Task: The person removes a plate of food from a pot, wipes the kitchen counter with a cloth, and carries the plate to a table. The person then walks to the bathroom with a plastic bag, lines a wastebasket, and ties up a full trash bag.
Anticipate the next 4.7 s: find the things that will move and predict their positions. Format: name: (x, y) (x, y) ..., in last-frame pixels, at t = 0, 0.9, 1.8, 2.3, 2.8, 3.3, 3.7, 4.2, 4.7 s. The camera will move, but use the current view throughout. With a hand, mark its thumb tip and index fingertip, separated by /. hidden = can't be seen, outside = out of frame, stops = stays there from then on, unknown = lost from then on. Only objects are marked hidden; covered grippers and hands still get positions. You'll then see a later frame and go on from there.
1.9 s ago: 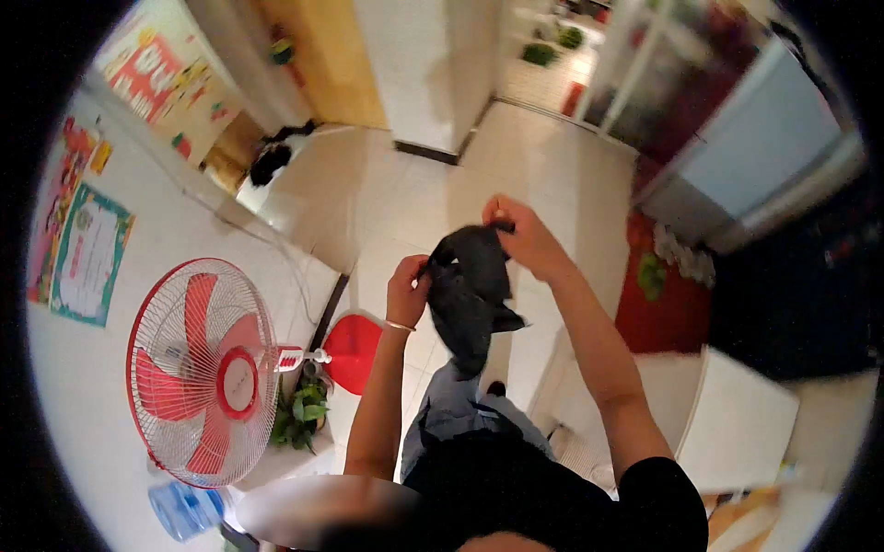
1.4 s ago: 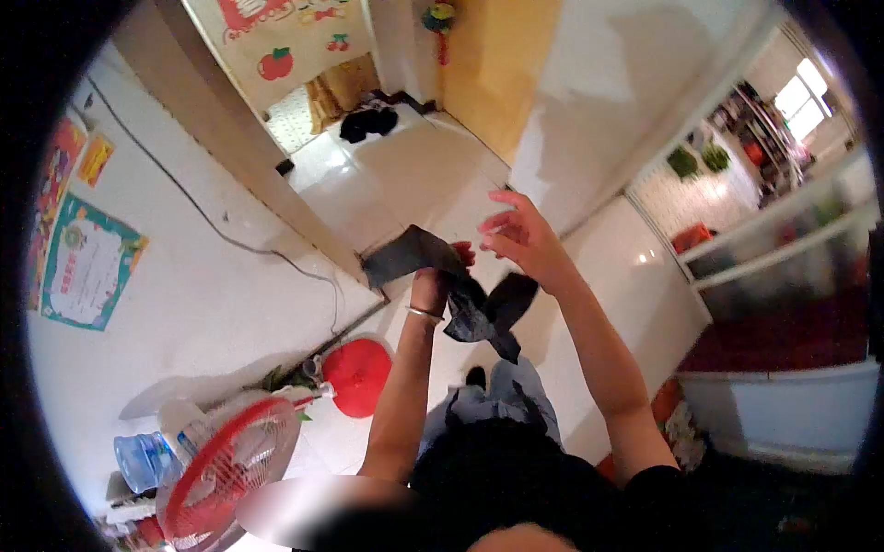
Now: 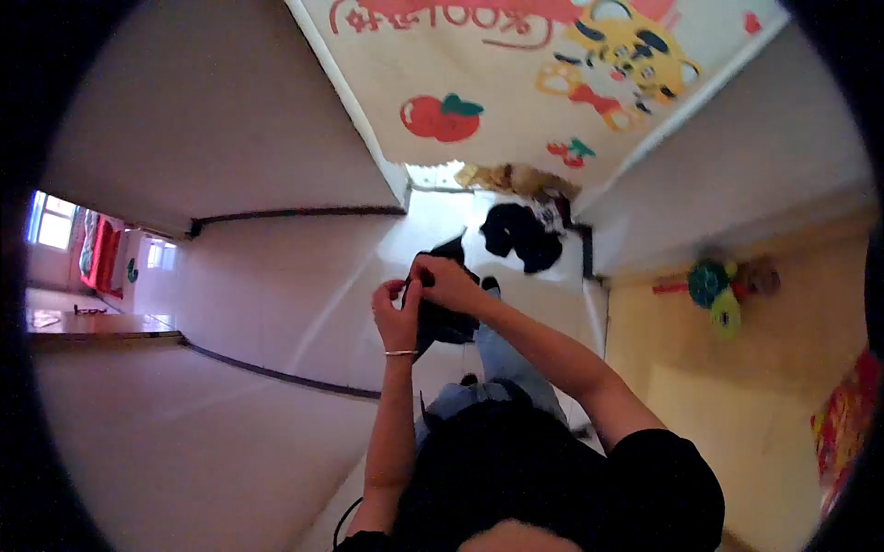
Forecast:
black plastic bag: (445, 306) (401, 187) (447, 79) (383, 83) (353, 110) (298, 107) (232, 95) (199, 105) (188, 104)
cartoon-printed door curtain: (518, 76) (704, 230) hidden hidden hidden hidden hidden hidden hidden
metal mop with white grip: hidden hidden (263, 44) (263, 44) (236, 79) (203, 20) (189, 27) (171, 40) (185, 32)
left hand: (415, 288)/(392, 283) (383, 187)/(379, 191) (427, 75)/(426, 76) (373, 94)/(371, 99) (342, 118)/(339, 125) (288, 114)/(286, 120) (223, 101)/(223, 106) (190, 111)/(190, 115) (180, 110)/(181, 113)
right hand: (413, 294)/(414, 283) (660, 186)/(675, 200) (485, 29)/(476, 32) (318, 36)/(306, 34) (246, 104)/(242, 99) (193, 36)/(201, 35) (183, 33)/(186, 36) (167, 42)/(172, 42) (180, 34)/(184, 35)

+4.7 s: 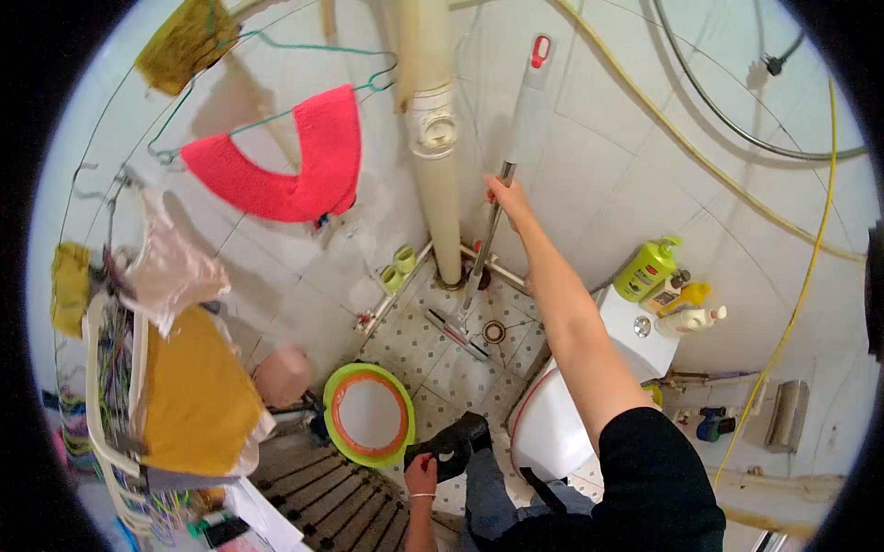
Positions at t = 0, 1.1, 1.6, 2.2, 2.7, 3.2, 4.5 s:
black plastic bag: (450, 446) (685, 425) (711, 484) (718, 492) (679, 511) (691, 462) outside
metal mop with white grip: (503, 186) (638, 233) stops
left hand: (434, 460)/(429, 456) (692, 454)/(688, 451) (719, 482)/(718, 476) (721, 487)/(722, 483) (684, 477)/(689, 470) (640, 422)/(637, 417) outside
right hand: (486, 176)/(493, 188) (696, 465)/(697, 460) (719, 491)/(717, 493) (722, 504)/(715, 507) (694, 542)/(697, 537) (737, 480)/(735, 471) (630, 532)/(622, 528)

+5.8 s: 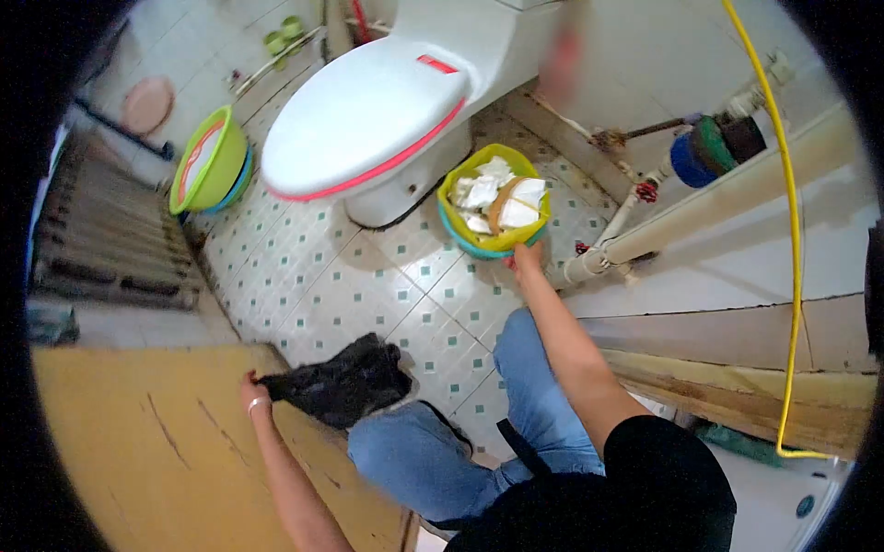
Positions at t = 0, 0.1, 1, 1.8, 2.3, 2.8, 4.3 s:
black plastic bag: (345, 384) (344, 389) (338, 420) stops
blue mesh wastebasket: (490, 218) (455, 243) (444, 335) stops
yellow trash bag full of paper: (495, 197) (457, 224) (412, 326) (430, 319) (435, 322) (421, 304) (337, 278)
left hand: (258, 388)/(253, 372) (269, 390)/(258, 376) (385, 386)/(381, 385) (389, 376)/(393, 365) (398, 370)/(399, 361) (369, 370)/(368, 362) (278, 311)/(277, 310)
right hand: (516, 241)/(526, 234) (492, 262)/(499, 252) (447, 308)/(443, 298) (470, 299)/(458, 293) (477, 303)/(470, 301) (484, 264)/(476, 260) (374, 218)/(369, 214)

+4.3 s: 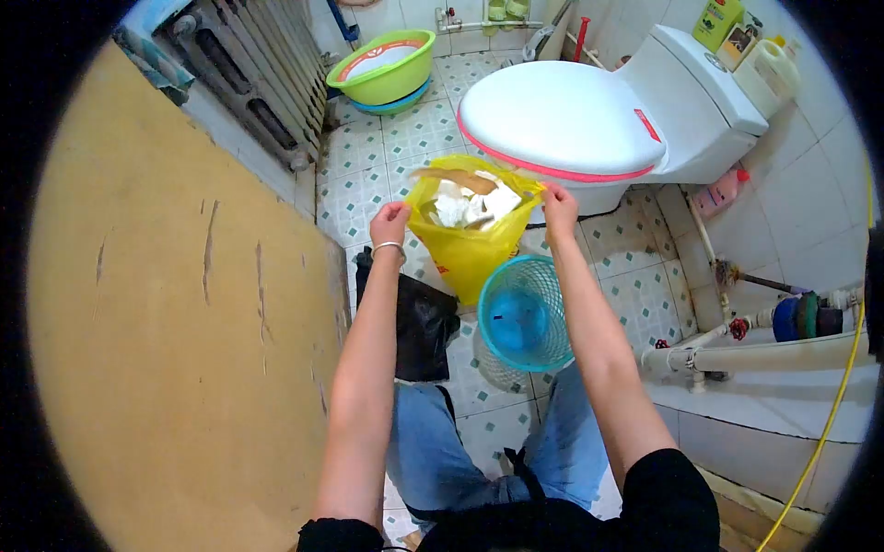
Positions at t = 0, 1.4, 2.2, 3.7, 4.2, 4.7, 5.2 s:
black plastic bag: (417, 324) (417, 324) (387, 341) (547, 352) (556, 329) (546, 308) (541, 284)
left hand: (408, 208)/(406, 207) (395, 265)/(387, 261) (385, 343)/(365, 337) (521, 331)/(489, 306) (507, 315)/(498, 297) (469, 274)/(470, 266) (469, 292)/(460, 265)
right hand: (542, 193)/(539, 187) (490, 222)/(485, 218) (412, 352)/(405, 341) (539, 323)/(550, 311) (596, 303)/(582, 307) (618, 277)/(614, 272) (605, 254)/(602, 244)

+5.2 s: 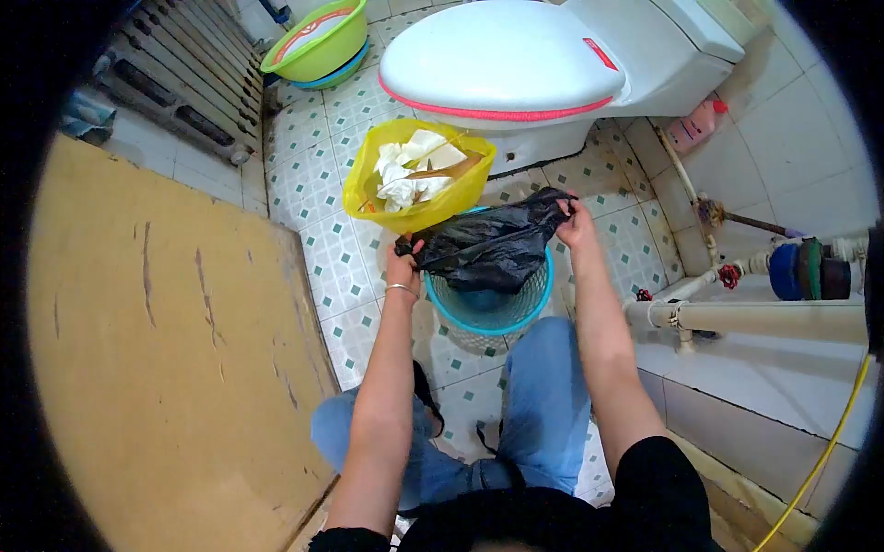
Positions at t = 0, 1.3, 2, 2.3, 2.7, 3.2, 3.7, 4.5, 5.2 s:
black plastic bag: (489, 244) (490, 268) (495, 267) (495, 265) (505, 258) (625, 229) (655, 249) stops
blue mesh wastebasket: (488, 282) (491, 277) (496, 272) (495, 273) (501, 266) (624, 232) (654, 251) stops
yellow trash bag full of paper: (416, 174) (416, 174) (416, 174) (416, 174) (416, 174) (416, 174) (416, 182) (236, 347) hidden
left hand: (416, 262)/(405, 233) (448, 317)/(438, 305) (433, 301)/(421, 292) (447, 279)/(432, 273) (462, 285)/(443, 278) (380, 222)/(379, 230) (372, 195)/(363, 198) (273, 377)/(282, 369) unknown
right hand: (570, 201)/(565, 191) (557, 295)/(552, 285) (562, 282)/(562, 272) (490, 280)/(482, 271) (476, 271)/(478, 261) (589, 255)/(583, 232) (497, 158)/(498, 164) (243, 361)/(263, 323) unknown

